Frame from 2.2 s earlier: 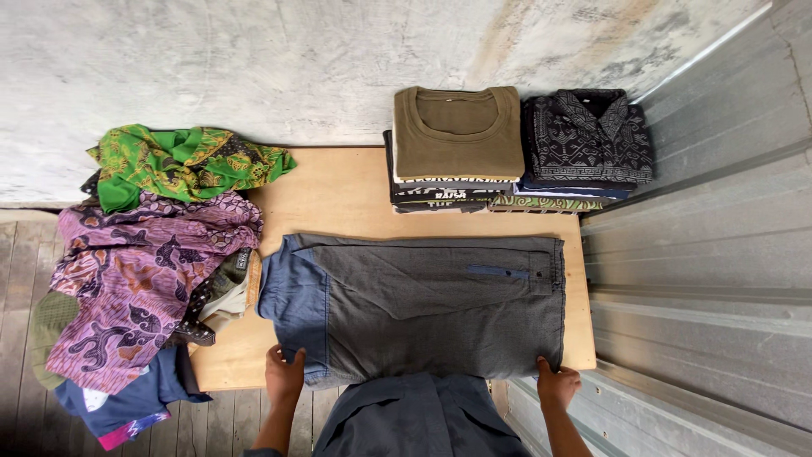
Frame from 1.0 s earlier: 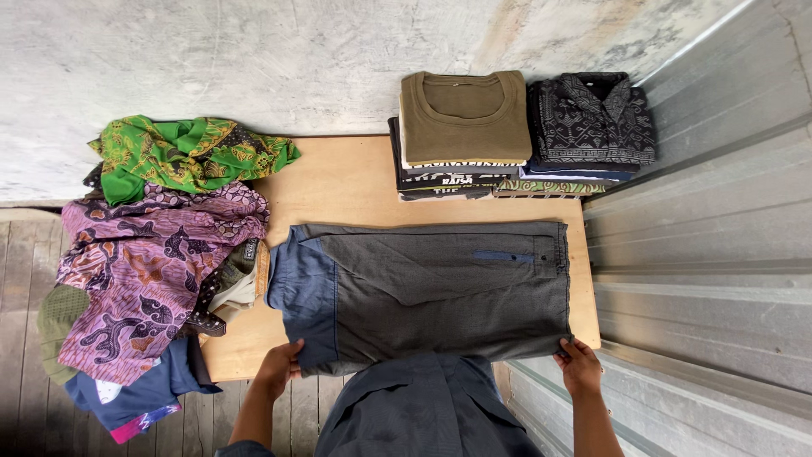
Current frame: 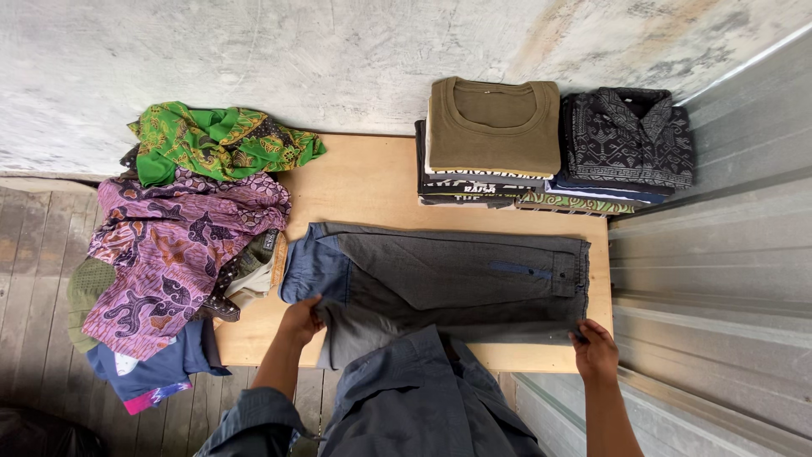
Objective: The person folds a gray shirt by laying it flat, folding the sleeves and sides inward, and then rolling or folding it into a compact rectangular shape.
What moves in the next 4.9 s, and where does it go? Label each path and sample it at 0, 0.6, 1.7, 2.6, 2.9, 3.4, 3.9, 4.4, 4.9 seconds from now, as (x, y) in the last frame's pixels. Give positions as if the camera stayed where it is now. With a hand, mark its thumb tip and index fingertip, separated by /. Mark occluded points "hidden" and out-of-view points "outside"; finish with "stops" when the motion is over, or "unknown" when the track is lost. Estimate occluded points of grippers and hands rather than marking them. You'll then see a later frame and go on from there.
gray shirt with blue collar: (434, 287) (435, 282) (434, 275) (433, 271) stops
left hand: (322, 290)/(323, 296) (333, 332)/(325, 333) (350, 328)/(320, 312) (340, 248)/(326, 237) (323, 295)/(307, 283) (311, 279)/(304, 277) (316, 289)/(305, 276) (315, 299)/(301, 284) (376, 296)/(385, 279)
right hand: (585, 318)/(586, 311) (565, 332)/(569, 318) (563, 291)/(574, 284) (563, 288)/(572, 282) (571, 280)/(575, 281) (582, 277)/(587, 277) (580, 282)/(590, 281) (520, 292)/(521, 289) (439, 311)/(437, 300)

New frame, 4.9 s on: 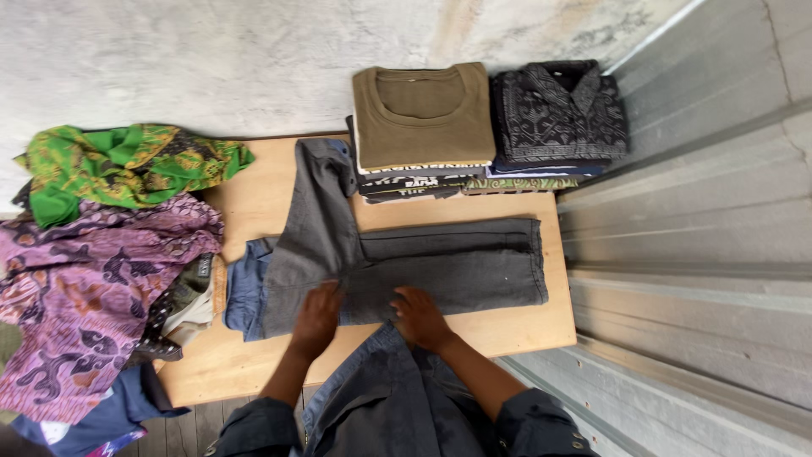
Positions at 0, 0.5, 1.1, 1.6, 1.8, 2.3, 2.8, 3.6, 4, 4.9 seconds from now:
left hand: (330, 309)/(338, 290) (385, 309)/(378, 276) stops
right hand: (397, 314)/(393, 303) (428, 314)/(432, 281) (468, 316)/(479, 286) (512, 284)/(531, 263) (501, 277)/(526, 258) (445, 281)/(453, 250) (489, 271)/(503, 247) (395, 300)/(405, 266) (393, 301)/(403, 266) (387, 299)/(402, 263)

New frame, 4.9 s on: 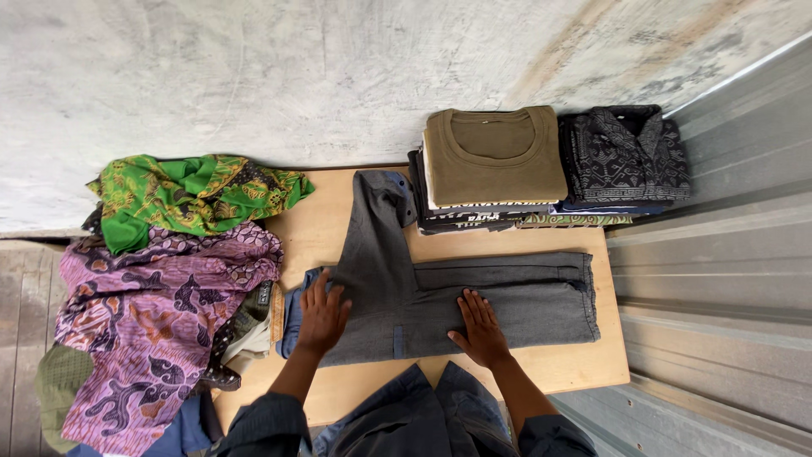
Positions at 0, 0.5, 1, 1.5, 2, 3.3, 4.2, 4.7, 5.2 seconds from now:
left hand: (348, 304)/(341, 287) (412, 245)/(417, 226) (404, 248)/(388, 224) (469, 391)/(466, 356) (341, 325)/(376, 309) (363, 320)/(374, 314) (363, 318)/(375, 314) (346, 321)/(355, 311) (343, 331)/(348, 325)
right hand: (446, 331)/(460, 295) (447, 331)/(460, 297) (449, 336)/(460, 299) (454, 304)/(446, 305) (521, 342)/(519, 305) (580, 305)/(571, 316) (567, 301)/(565, 291) (587, 303)/(585, 287) (586, 303)/(584, 298)

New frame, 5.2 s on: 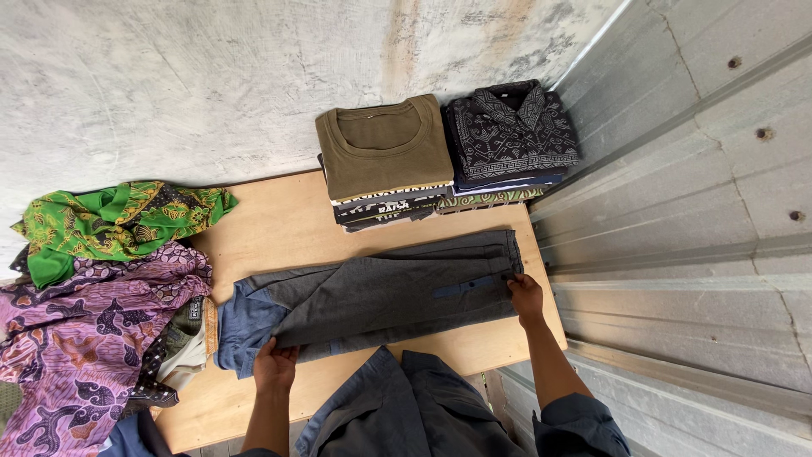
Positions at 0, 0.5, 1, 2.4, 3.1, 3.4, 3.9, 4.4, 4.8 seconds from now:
left hand: (271, 333)/(278, 327) (268, 332)/(277, 328) (259, 328)/(267, 324) (264, 342)/(268, 329) (304, 344)/(308, 335) (310, 341)/(312, 335) (312, 344)/(312, 342) (307, 353)/(306, 345) (326, 347)/(326, 323)
right hand: (505, 275)/(506, 271) (499, 281)/(502, 258) (508, 273)/(511, 257) (343, 274)/(339, 259) (499, 289)/(520, 282) (496, 284)/(518, 278) (508, 283)/(515, 290) (502, 292)/(526, 276) (351, 334)/(341, 311)

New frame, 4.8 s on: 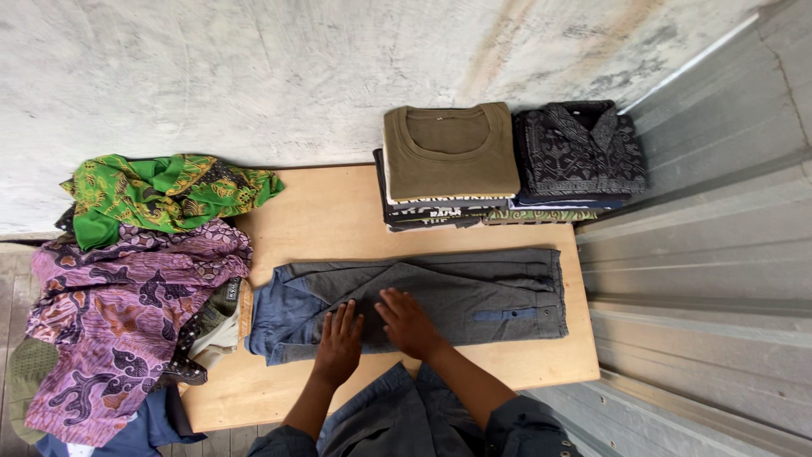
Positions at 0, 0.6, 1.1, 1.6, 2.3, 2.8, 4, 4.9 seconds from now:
left hand: (357, 337)/(360, 312) (343, 333)/(338, 301) (343, 335)/(338, 303) (341, 304)/(326, 275) (312, 294)/(292, 264) (353, 333)/(349, 297) (381, 324)/(365, 283) (365, 336)/(348, 298)
right hand: (384, 327)/(377, 303) (372, 295)/(370, 275) (368, 288)/(368, 253) (360, 285)/(360, 246) (362, 305)/(367, 268) (447, 296)/(472, 269) (542, 295)/(575, 284) (543, 288)/(545, 272)

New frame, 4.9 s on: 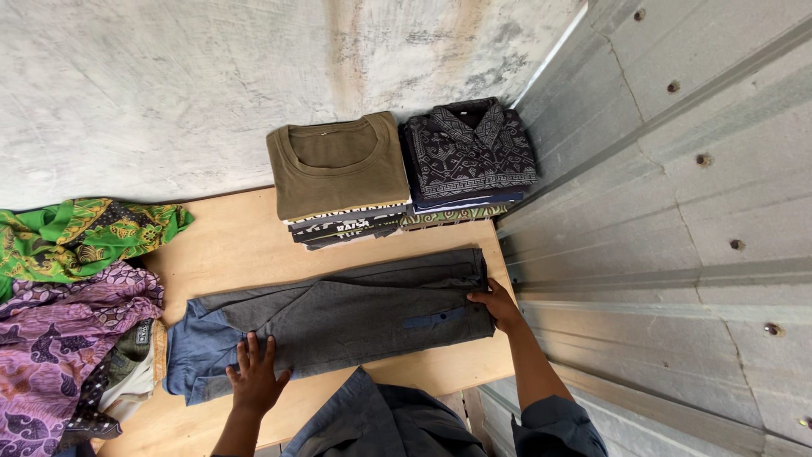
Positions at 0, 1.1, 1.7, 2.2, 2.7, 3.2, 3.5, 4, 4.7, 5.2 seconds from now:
gray shirt with blue collar: (335, 320) (300, 335) (277, 338) (277, 336) (281, 332) (286, 336) (317, 334) (319, 335) (333, 348) (325, 355)
left hand: (293, 370)/(271, 332) (331, 340)/(331, 335) (214, 353)/(216, 343) (209, 350)/(213, 337) (190, 363)/(165, 353) (214, 361)/(207, 346) (239, 309)/(232, 297) (274, 343)/(253, 332) (306, 431)/(287, 409) (284, 314)/(289, 297)
right hand: (466, 295)/(472, 277) (348, 389)/(347, 360) (339, 351)/(344, 339) (333, 347)/(340, 336) (328, 307)/(351, 282) (331, 324)/(342, 313) (358, 361)/(365, 355) (380, 371)/(397, 362) (376, 417)/(385, 410) (320, 306)/(318, 290)

